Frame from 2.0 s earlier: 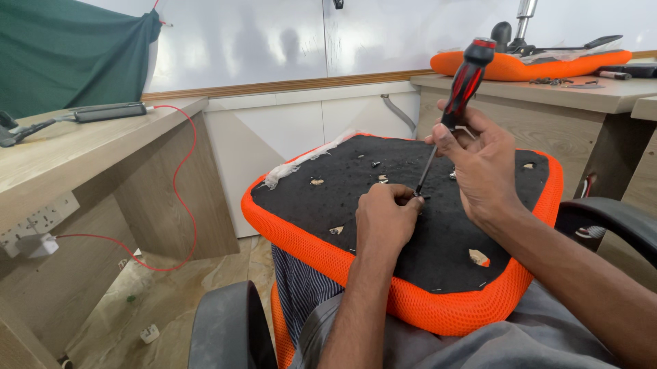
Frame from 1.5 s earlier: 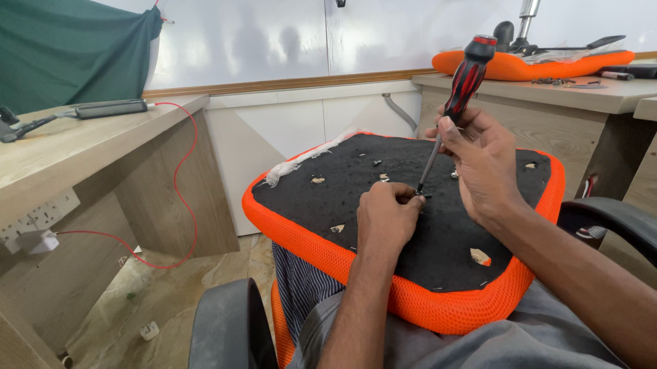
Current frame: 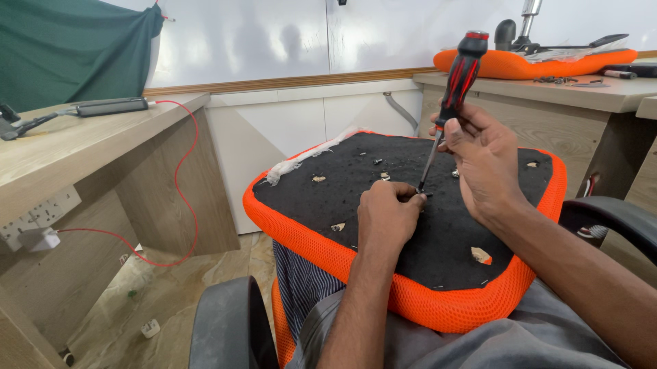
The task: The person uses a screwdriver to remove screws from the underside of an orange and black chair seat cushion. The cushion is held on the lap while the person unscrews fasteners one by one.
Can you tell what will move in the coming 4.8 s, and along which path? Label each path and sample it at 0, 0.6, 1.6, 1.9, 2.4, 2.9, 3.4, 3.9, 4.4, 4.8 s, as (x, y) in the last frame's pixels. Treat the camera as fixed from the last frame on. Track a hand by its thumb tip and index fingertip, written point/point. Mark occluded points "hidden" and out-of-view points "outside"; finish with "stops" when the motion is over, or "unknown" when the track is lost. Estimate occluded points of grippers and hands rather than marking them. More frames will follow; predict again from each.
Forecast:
right hand: (447, 121)/(442, 108) (445, 120)/(439, 105) (446, 120)/(438, 108) (451, 119)/(443, 109) (456, 117)/(438, 106) (454, 117)/(439, 102) (452, 119)/(439, 106) (461, 114)/(441, 106) (437, 125)/(443, 106) (452, 116)/(439, 105)

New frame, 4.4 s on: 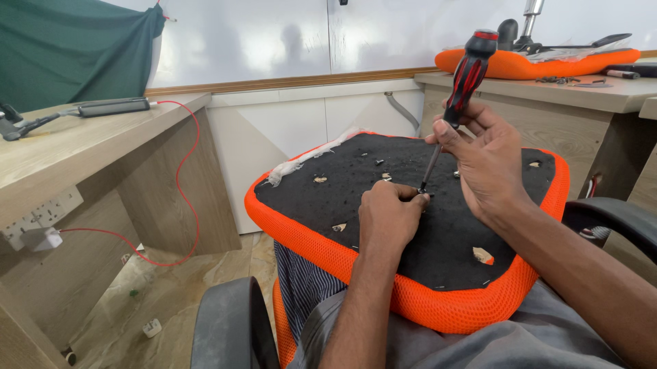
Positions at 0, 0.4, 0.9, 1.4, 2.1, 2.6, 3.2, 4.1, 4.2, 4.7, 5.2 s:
red and black screwdriver: (458, 99) (455, 99) (462, 103) (459, 99) (458, 99) (458, 100) (454, 99) (458, 102) (460, 102) (502, 116) (435, 174)
small black screw: (422, 189) (422, 189) (421, 189) (422, 189) (420, 189) (422, 189) (420, 189) (419, 190) (419, 190) (401, 172) (396, 180)
left hand: (426, 197)/(422, 200) (424, 197)/(419, 199) (424, 197)/(421, 202) (426, 197)/(421, 200) (424, 197)/(420, 200) (425, 198)/(420, 199) (425, 198)/(419, 200) (426, 198)/(420, 202) (427, 198)/(419, 202) (398, 177)/(399, 175) (409, 183)/(406, 178)
right hand: (438, 125)/(444, 106) (453, 116)/(440, 105) (461, 115)/(452, 104) (456, 115)/(444, 101) (456, 115)/(446, 101) (448, 118)/(442, 102) (456, 119)/(441, 109) (451, 121)/(446, 104) (453, 122)/(447, 105) (473, 114)/(480, 102) (423, 185)/(403, 173)

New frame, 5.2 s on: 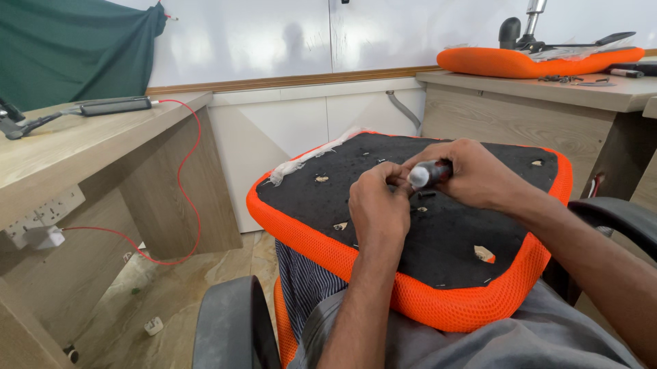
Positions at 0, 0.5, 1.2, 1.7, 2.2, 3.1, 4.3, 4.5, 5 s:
red and black screwdriver: (435, 172) (460, 166) (447, 173) (455, 161) (464, 149) (457, 175) (509, 138) (510, 151) (488, 150)
orange and black seat cushion: (415, 214) (415, 214) (415, 214) (406, 211) (395, 198) (398, 196) (401, 196) (403, 196) (409, 191)
small black screw: (396, 178) (442, 174) stops
left hand: (409, 181)/(406, 176) (403, 184)/(403, 182) (384, 171)/(387, 190) (442, 315)/(434, 227) (481, 302)/(448, 219) (457, 213)/(430, 191) (280, 194)/(226, 188) (281, 195)/(233, 190) (262, 200)/(242, 198)
right hand: (423, 184)/(403, 171) (461, 175)/(450, 158) (452, 183)/(431, 172) (447, 172)/(438, 158) (455, 158)/(447, 145) (458, 187)/(432, 175) (505, 157)/(515, 154) (510, 169)/(523, 171) (492, 165)/(501, 155)

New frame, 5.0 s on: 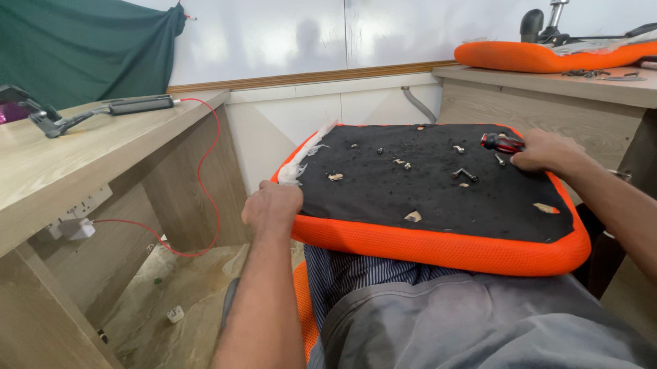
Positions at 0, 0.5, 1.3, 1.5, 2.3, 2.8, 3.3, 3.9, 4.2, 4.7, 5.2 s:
red and black screwdriver: (515, 147) (511, 143) (506, 151) (509, 151) (515, 105) (502, 118) (487, 128) (490, 127) (477, 128) (463, 129) (459, 131)
orange and black seat cushion: (431, 188) (435, 185) (415, 185) (419, 186) (406, 191) (413, 196) stops
left hand: (285, 194)/(265, 191) (288, 207)/(285, 214) (293, 191)/(278, 198) (293, 203)/(275, 203) (332, 205)/(323, 196) (447, 206)/(450, 201) (457, 201)/(455, 190) (465, 193)/(462, 184) (462, 193)/(462, 186) (456, 192)/(457, 187) (455, 195)/(454, 191)
right hand: (519, 162)/(529, 152) (512, 155)/(520, 149) (502, 162)/(508, 157) (506, 161)/(512, 158) (482, 93)/(491, 119) (466, 101)/(497, 124) (451, 116)/(477, 137) (453, 117)/(479, 136) (445, 119)/(453, 142) (465, 127)/(459, 128) (472, 126)/(445, 129)

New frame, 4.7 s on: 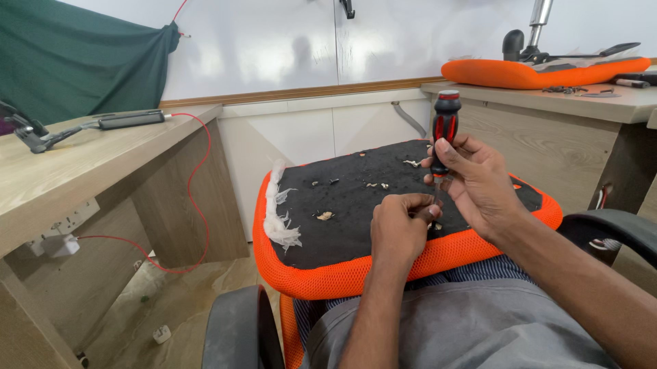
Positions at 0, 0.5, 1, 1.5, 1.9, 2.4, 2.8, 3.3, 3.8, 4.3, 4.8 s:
left hand: (438, 206)/(439, 201) (436, 209)/(436, 205) (435, 215)/(433, 209) (432, 214)/(433, 206) (428, 215)/(431, 204) (428, 216)/(429, 204) (422, 218)/(431, 204) (411, 226)/(431, 206) stops
right hand: (444, 143)/(439, 144) (450, 142)/(426, 145) (450, 155)/(435, 154) (449, 151)/(432, 144) (452, 152)/(433, 143) (444, 151)/(431, 147) (448, 151)/(437, 146) (446, 152)/(434, 143) (448, 151)/(437, 142) (453, 145)/(439, 142) (456, 144)/(439, 142)

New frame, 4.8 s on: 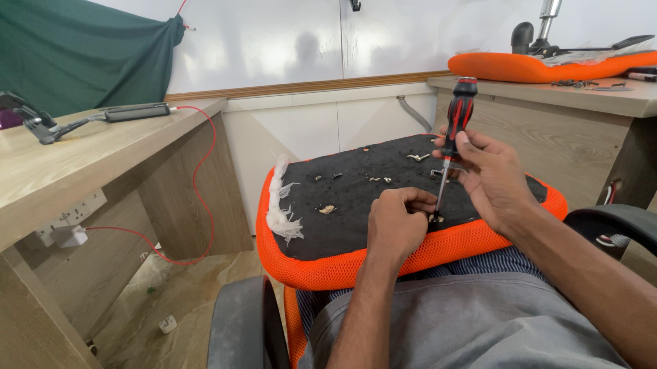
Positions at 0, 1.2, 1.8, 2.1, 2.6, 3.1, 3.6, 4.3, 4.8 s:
right hand: (460, 135)/(442, 134) (454, 139)/(442, 135) (450, 143)/(439, 134) (449, 144)/(444, 131) (455, 139)/(447, 126) (452, 139)/(442, 133) (448, 142)/(443, 133) (452, 139)/(443, 131) (447, 144)/(441, 131)

